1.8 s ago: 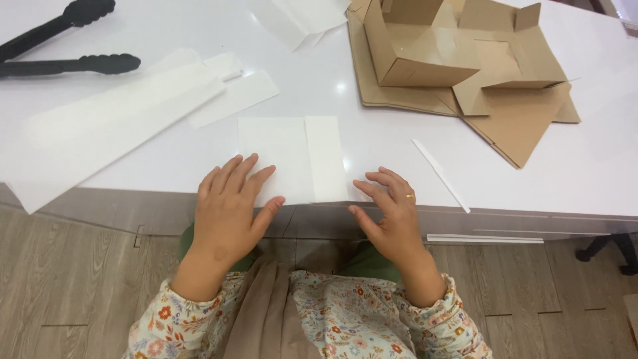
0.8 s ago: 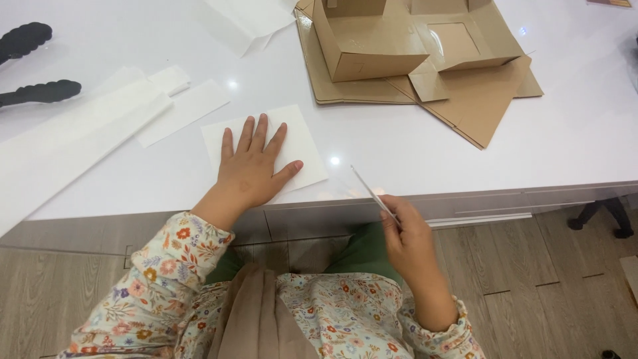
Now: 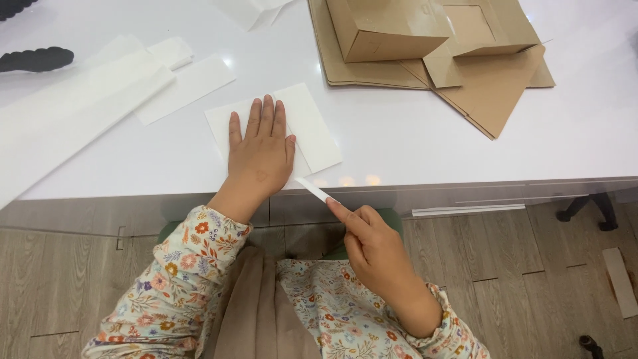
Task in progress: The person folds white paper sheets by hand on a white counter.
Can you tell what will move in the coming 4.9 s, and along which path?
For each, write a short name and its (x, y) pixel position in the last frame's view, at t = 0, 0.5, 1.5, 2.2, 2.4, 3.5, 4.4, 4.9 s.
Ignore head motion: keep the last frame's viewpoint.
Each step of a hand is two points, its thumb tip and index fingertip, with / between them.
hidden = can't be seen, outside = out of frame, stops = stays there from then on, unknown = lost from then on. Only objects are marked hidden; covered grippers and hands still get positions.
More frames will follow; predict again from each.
folded white paper sheet: (274, 138) (275, 139) (273, 136) (264, 143) (262, 141) (262, 142) (274, 130) (272, 126)
white plastic knife: (325, 197) (338, 188) (320, 184) (339, 170) (338, 166) (311, 80) (325, 84) (329, 85)
short white paper strip: hidden hidden hidden hidden hidden hidden (222, 85) (227, 65)
left hand: (291, 135)/(279, 103) (307, 140)/(280, 110) (301, 118)/(290, 93) (318, 142)/(294, 111) (319, 147)/(292, 111) (321, 152)/(294, 116) (187, 82)/(162, 66) (271, 175)/(260, 119)
right hand: (352, 230)/(330, 199) (351, 211)/(341, 185) (331, 217)/(325, 195) (343, 191)/(339, 174) (348, 191)/(342, 175) (325, 99)/(316, 90) (342, 108)/(333, 94) (332, 111)/(326, 92)

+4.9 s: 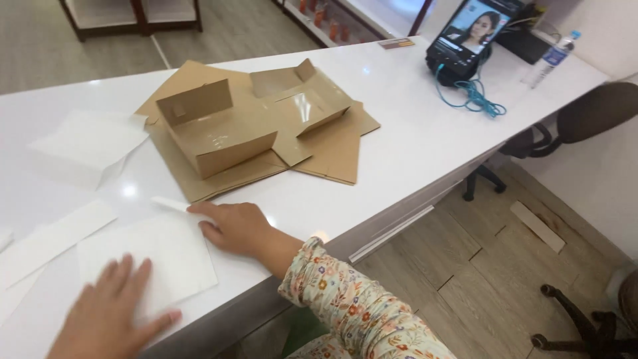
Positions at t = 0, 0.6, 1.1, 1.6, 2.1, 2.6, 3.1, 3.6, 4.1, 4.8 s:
folded white paper sheet: (150, 264) (138, 286) (171, 296) (136, 298) (165, 278) (167, 283) (184, 278) (179, 264) (159, 297) (155, 288)
white plastic knife: (185, 208) (199, 196) (226, 184) (237, 178) (275, 210) (245, 289) (270, 278) (222, 283) (239, 293) (241, 274)
left hand: (170, 309)/(139, 259) (128, 318)/(91, 358) (122, 265)/(119, 296) (47, 357)/outside (227, 322)/(178, 269) (161, 346)/(113, 317) (185, 342)/(142, 319) (188, 333)/(160, 311) (82, 343)/(53, 315) (197, 290)/(148, 271)
right hand: (204, 225)/(193, 209) (217, 214)/(205, 199) (238, 203)/(229, 189) (247, 199)/(243, 181) (287, 239)/(285, 233) (268, 309)/(267, 310) (286, 285)/(257, 278) (241, 306)/(235, 271) (256, 311)/(248, 300) (257, 288)/(251, 284)

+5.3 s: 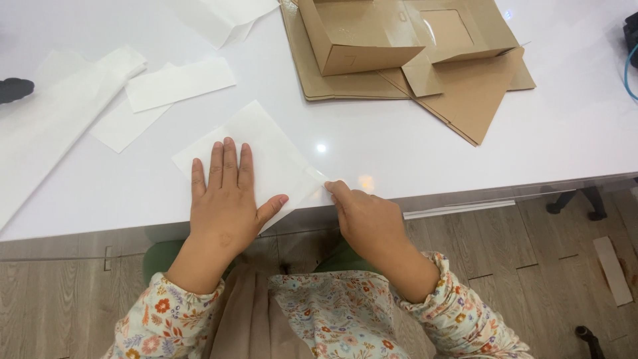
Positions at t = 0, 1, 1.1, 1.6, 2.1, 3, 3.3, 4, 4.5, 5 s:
folded white paper sheet: (249, 165) (255, 181) (250, 183) (206, 4) outside outside stops
white plastic knife: (322, 181) (299, 120) (333, 123) (359, 113) (363, 112) (357, 129) (364, 128) stops
long white paper sheet: (50, 135) (50, 135) (50, 135) (50, 135) (50, 135) outside outside (193, 246) (297, 166) (290, 191)
left hand: (286, 194)/(244, 152) (247, 162)/(210, 129) (245, 165)/(204, 128) outside (232, 21)/(220, 14) (41, 114)/(48, 123) outside (126, 142)/(160, 122) (269, 186)/(221, 126) (205, 135)/(219, 126)
right hand: (338, 199)/(331, 193) (321, 134)/(313, 126) (354, 144)/(346, 134) (385, 138)/(373, 128) (389, 139)/(377, 129) (375, 153)/(366, 133) (386, 151)/(378, 132) (282, 299)/(273, 197) (333, 151)/(339, 160) (361, 145)/(362, 145)

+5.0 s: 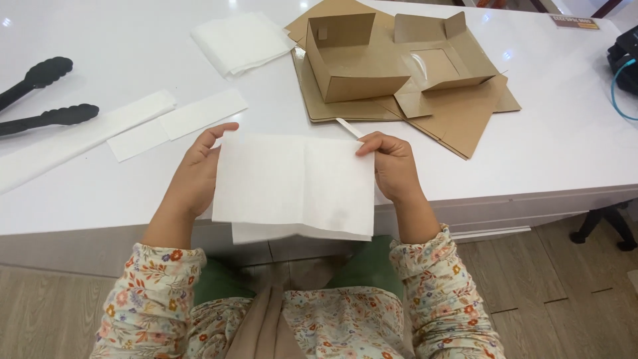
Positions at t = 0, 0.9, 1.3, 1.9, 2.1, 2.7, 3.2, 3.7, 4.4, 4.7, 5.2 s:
long white paper sheet: (295, 184) (310, 196) (311, 195) (314, 209) (314, 215) (352, 223) (323, 252) (286, 161) (280, 146) (279, 143) (282, 139)
left hand: (228, 142)/(239, 138) (268, 171)/(253, 142) (271, 180)/(268, 175) (271, 189)/(271, 187) (269, 192)/(268, 190) (342, 203)/(338, 212) (320, 187)/(316, 204) (259, 100)/(255, 85) (266, 185)/(246, 151) (272, 191)/(247, 156) (273, 200)/(249, 158)
right hand: (359, 153)/(359, 153) (341, 179)/(346, 151) (340, 192)/(347, 169) (386, 165)/(376, 168) (389, 165)/(379, 169) (362, 215)/(360, 208) (353, 226)/(348, 225) (351, 178)/(349, 183) (310, 181)/(301, 172) (292, 189)/(286, 172) (283, 193)/(282, 167)

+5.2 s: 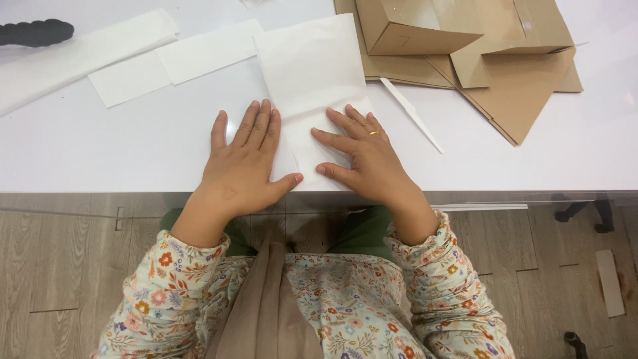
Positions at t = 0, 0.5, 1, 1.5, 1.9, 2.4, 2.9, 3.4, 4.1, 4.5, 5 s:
left hand: (302, 175)/(274, 118) (293, 166)/(273, 117) (291, 161)/(268, 112) (290, 162)/(271, 114) (290, 161)/(272, 109) (292, 162)/(275, 118) (287, 148)/(277, 117) stops
right hand: (314, 169)/(314, 135) (311, 166)/(312, 133) (310, 163)/(312, 129) (309, 158)/(310, 124) (309, 156)/(310, 121) (312, 158)/(314, 123) (311, 156)/(315, 121) (310, 149)/(313, 114) (307, 153)/(312, 115) (303, 163)/(312, 115) (302, 165)/(312, 115)

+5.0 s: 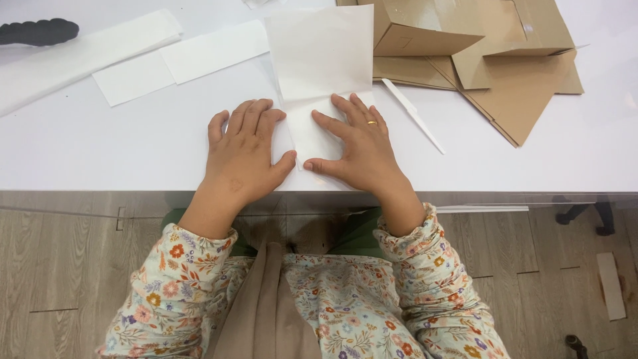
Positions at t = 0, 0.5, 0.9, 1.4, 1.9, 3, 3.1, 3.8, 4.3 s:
long white paper sheet: (324, 92) (325, 93) (321, 91) (325, 90) (325, 90) (322, 92) (323, 93) (314, 100) (309, 113)
left hand: (291, 154)/(279, 119) (298, 155)/(298, 131) (306, 158)/(296, 98) (306, 161)/(284, 81) (311, 126)/(280, 79) (306, 129)/(274, 80) (307, 127)/(275, 80) (299, 113)/(273, 76) (284, 126)/(259, 65)
right hand: (305, 166)/(315, 117) (304, 168)/(314, 116) (305, 169)/(314, 118) (306, 168)/(316, 117) (306, 168)/(315, 117) (305, 169)/(313, 118) (306, 169)/(314, 118) (338, 72)/(338, 61) (332, 65)/(343, 42)

